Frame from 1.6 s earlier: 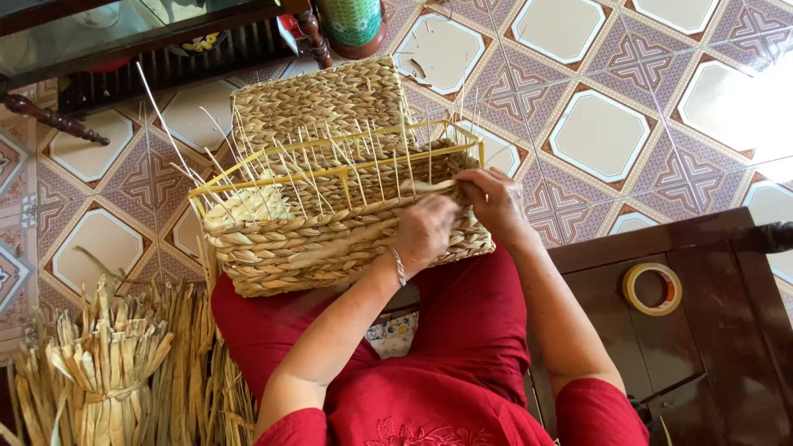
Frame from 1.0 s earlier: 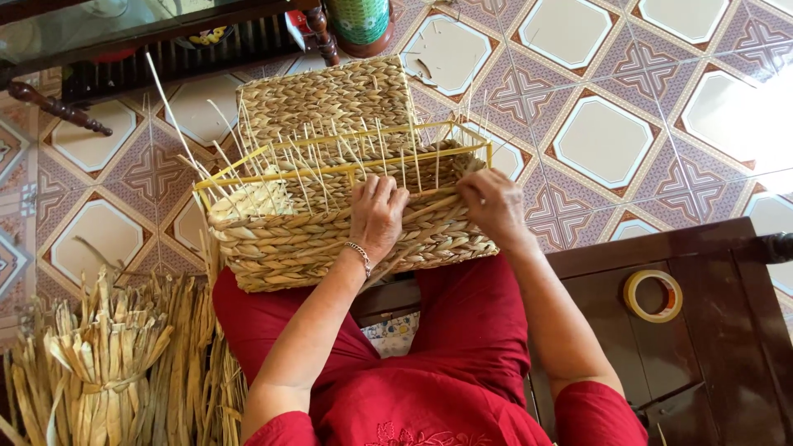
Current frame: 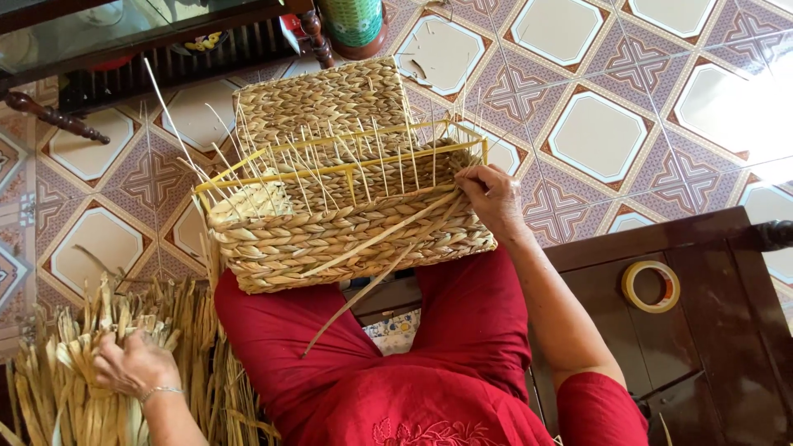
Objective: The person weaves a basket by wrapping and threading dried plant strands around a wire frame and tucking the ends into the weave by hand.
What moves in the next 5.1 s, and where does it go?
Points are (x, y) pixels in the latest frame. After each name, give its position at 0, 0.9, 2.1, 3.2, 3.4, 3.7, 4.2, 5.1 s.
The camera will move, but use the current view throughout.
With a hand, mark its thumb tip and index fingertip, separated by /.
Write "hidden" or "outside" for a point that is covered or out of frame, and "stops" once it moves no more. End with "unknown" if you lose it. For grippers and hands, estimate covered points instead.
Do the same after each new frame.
short dried plant strand: (382, 234) (383, 236) (420, 211) (360, 215) (360, 213) (360, 217) hidden hidden
tapered dried plant strand: (384, 273) (385, 272) (417, 242) hidden hidden (366, 223) (323, 191) (331, 231)
long dried plant strand: hidden hidden (295, 279) (294, 230) (290, 225) (286, 233) (277, 255) (296, 301)
left hand: (154, 344)/(148, 340) (206, 353)/(193, 355) (394, 255)/(376, 231) (452, 196)/(449, 192) (452, 190)/(447, 188) (446, 211)/(436, 196) (410, 184)/(411, 178) (425, 210)/(430, 195)
right hand: (460, 179)/(459, 177) (460, 180)/(461, 178) (463, 184)/(465, 183) (464, 202)/(466, 197) (463, 204)/(466, 199) (462, 181)/(465, 169) (446, 199)/(444, 187) (441, 189)/(440, 189)

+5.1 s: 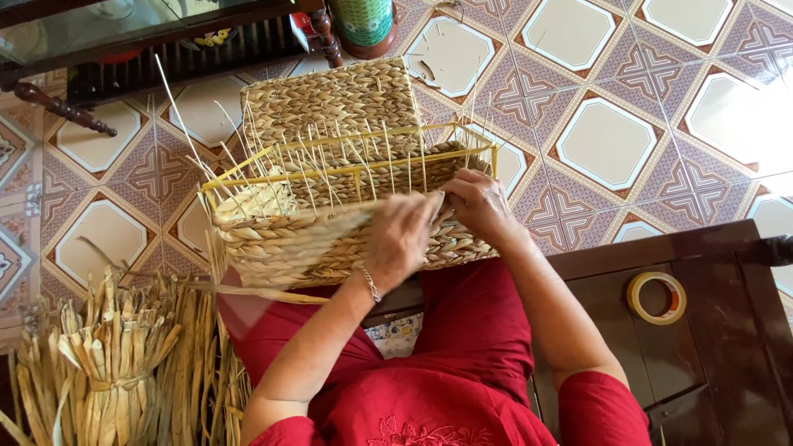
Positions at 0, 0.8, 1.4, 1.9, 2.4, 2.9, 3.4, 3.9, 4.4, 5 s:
tapered dried plant strand: (335, 229) (334, 218) (325, 232) (391, 208) (414, 220) (409, 221) (400, 197) (341, 203) (396, 250) (391, 205)
long dried plant strand: (297, 299) (293, 276) (324, 180) (314, 139) (270, 219) (288, 269) (281, 283) (295, 288) (278, 318) (288, 301)
left hand: (429, 211)/(435, 196) (411, 229)/(409, 212) (416, 193)/(419, 172) (432, 227)/(434, 220) (384, 222)/(386, 212) (405, 243)/(384, 226) (377, 203)/(379, 185) (417, 184)/(413, 187) (360, 209)/(370, 192) (382, 254)/(371, 245)
right hand: (446, 190)/(445, 190) (445, 188)/(432, 182) (443, 191)/(439, 186) (431, 186)/(427, 183) (427, 189)/(430, 188) (434, 182)/(432, 177) (419, 200)/(419, 197) (428, 193)/(429, 191) (416, 205)/(415, 198) (409, 193)/(403, 190)

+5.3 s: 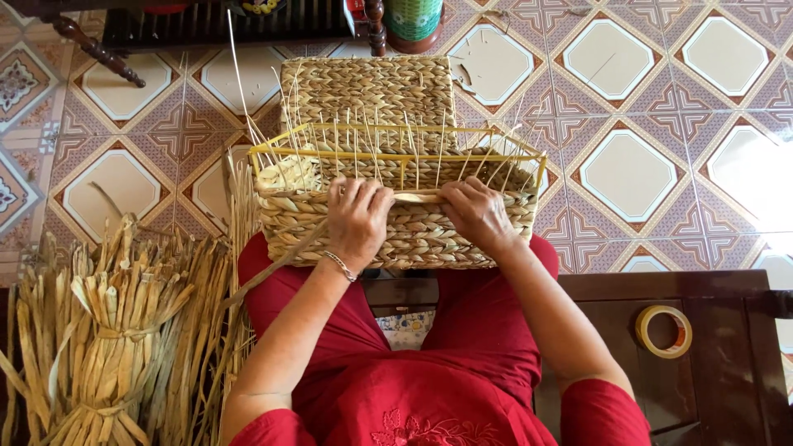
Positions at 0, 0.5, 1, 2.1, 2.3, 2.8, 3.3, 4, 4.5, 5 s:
woven basket with yellow wire frame: (396, 201) (396, 201) (400, 199) (403, 203) (402, 205) (407, 203) (408, 204) (410, 204) (418, 205) (419, 195)
tapered dried plant strand: (415, 197) (418, 232) (422, 266) (429, 226) (407, 264) (364, 177) (372, 172) (399, 204) (370, 227) (386, 217)
long dried plant strand: (310, 238) (325, 226) (322, 221) (324, 254) (309, 264) (325, 257) (323, 277) (365, 268) (354, 277) (353, 276)
left hand: (386, 191)/(387, 188) (433, 181)/(435, 162) (436, 223)/(439, 221) (412, 238)/(408, 227) (389, 208)/(394, 203) (434, 235)/(436, 226) (413, 202)/(420, 204) (380, 210)/(379, 206) (302, 224)/(303, 224) (186, 269)/(183, 258)
right hand: (437, 199)/(442, 197) (454, 193)/(451, 185) (442, 187)/(444, 181) (434, 190)/(427, 189) (446, 211)/(425, 197) (443, 186)/(444, 190) (444, 189)/(442, 185) (433, 187)/(431, 190) (439, 194)/(439, 190) (446, 186)/(450, 186)

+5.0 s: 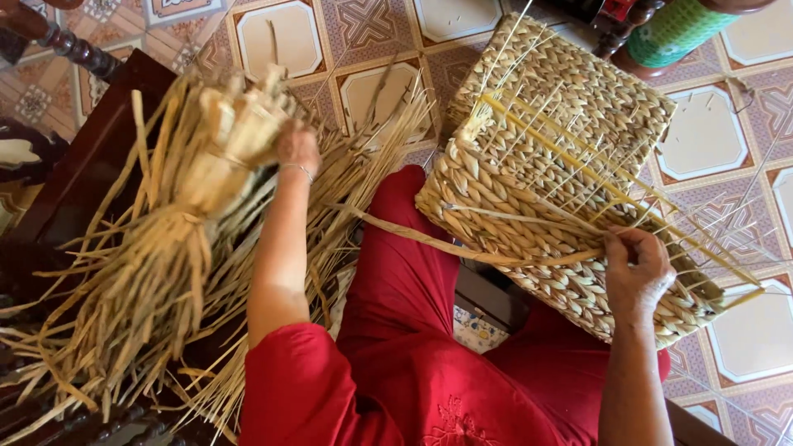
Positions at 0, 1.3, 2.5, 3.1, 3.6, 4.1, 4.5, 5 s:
woven basket with yellow wire frame: (576, 223) (584, 235) (584, 241) (562, 237) (568, 238) (569, 238) stops
long dried plant strand: (458, 251) (386, 255) (527, 171) (519, 162) (742, 261) (668, 226) (736, 288) (736, 254)
long thick dried plant strand: (266, 130) (473, 187) (450, 212) (390, 230) (389, 245) (398, 249) (403, 257) (396, 263)
left hand: (312, 148)/(314, 137) (591, 238)/(603, 226) (585, 239)/(598, 233) (563, 224)/(565, 218) (556, 218)/(572, 210) (572, 216)/(572, 213) (557, 221)/(568, 215) (537, 218)/(532, 216)
right hand: (612, 232)/(617, 234) (613, 266)/(617, 262) (601, 236)/(608, 229) (577, 234)/(577, 238) (599, 239)/(611, 225) (597, 240)/(605, 228) (624, 244)/(639, 226) (628, 246)/(649, 230)

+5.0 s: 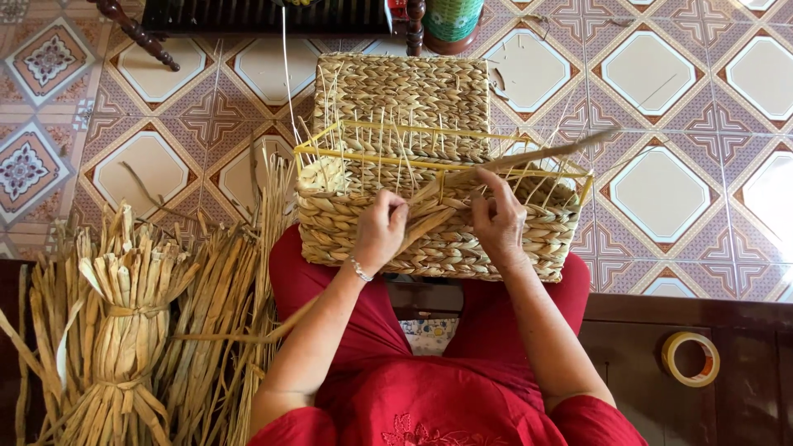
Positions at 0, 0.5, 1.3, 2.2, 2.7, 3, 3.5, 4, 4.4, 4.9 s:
long dried plant strand: (545, 152) (508, 161) (495, 164) (319, 216) (323, 221) (286, 236) (306, 226) (307, 233) (307, 237) (293, 239)
long thick dried plant strand: (300, 313) (374, 266) (384, 259) (345, 273) (306, 284) (254, 211) (261, 208) (263, 221) (243, 208) (267, 213)
left hand: (405, 204)/(400, 205) (418, 221)/(409, 211) (403, 233)/(395, 216) (285, 208)/(298, 210) (390, 244)/(389, 228) (370, 194)/(377, 184) (409, 192)/(410, 175) (426, 180)/(414, 177) (430, 216)/(429, 212) (377, 204)/(374, 207)
right hand: (475, 189)/(479, 169) (455, 196)/(457, 186) (462, 196)/(465, 181) (450, 199)/(452, 186) (441, 191)/(442, 189) (431, 204)/(423, 196) (439, 199)/(435, 193) (446, 197)/(442, 190) (443, 189)/(438, 185) (436, 185)/(438, 187)

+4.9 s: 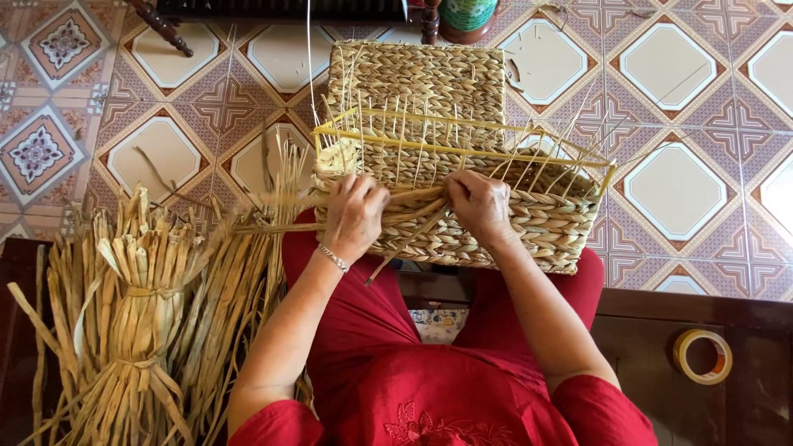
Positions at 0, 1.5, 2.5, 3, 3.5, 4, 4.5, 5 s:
long dried plant strand: (304, 228) (364, 151) (317, 217) (315, 222) (323, 168) (382, 235) (275, 161) (275, 228)
long thick dried plant strand: (279, 201) (296, 253) (363, 200) (299, 66) (234, 153) (267, 198) (253, 186) (332, 81)
left hand: (388, 195)/(385, 198) (413, 177)/(422, 189) (398, 234)/(397, 225) (407, 185)/(414, 178) (420, 208)/(420, 207) (370, 187)/(374, 179) (387, 178)/(390, 172) (405, 167)/(405, 171)
right hand: (448, 177)/(450, 179) (449, 184)/(445, 181) (431, 179)/(429, 173) (435, 182)/(432, 180) (425, 175)/(423, 173) (420, 171)/(427, 166) (405, 190)/(403, 182) (420, 181)/(418, 178)

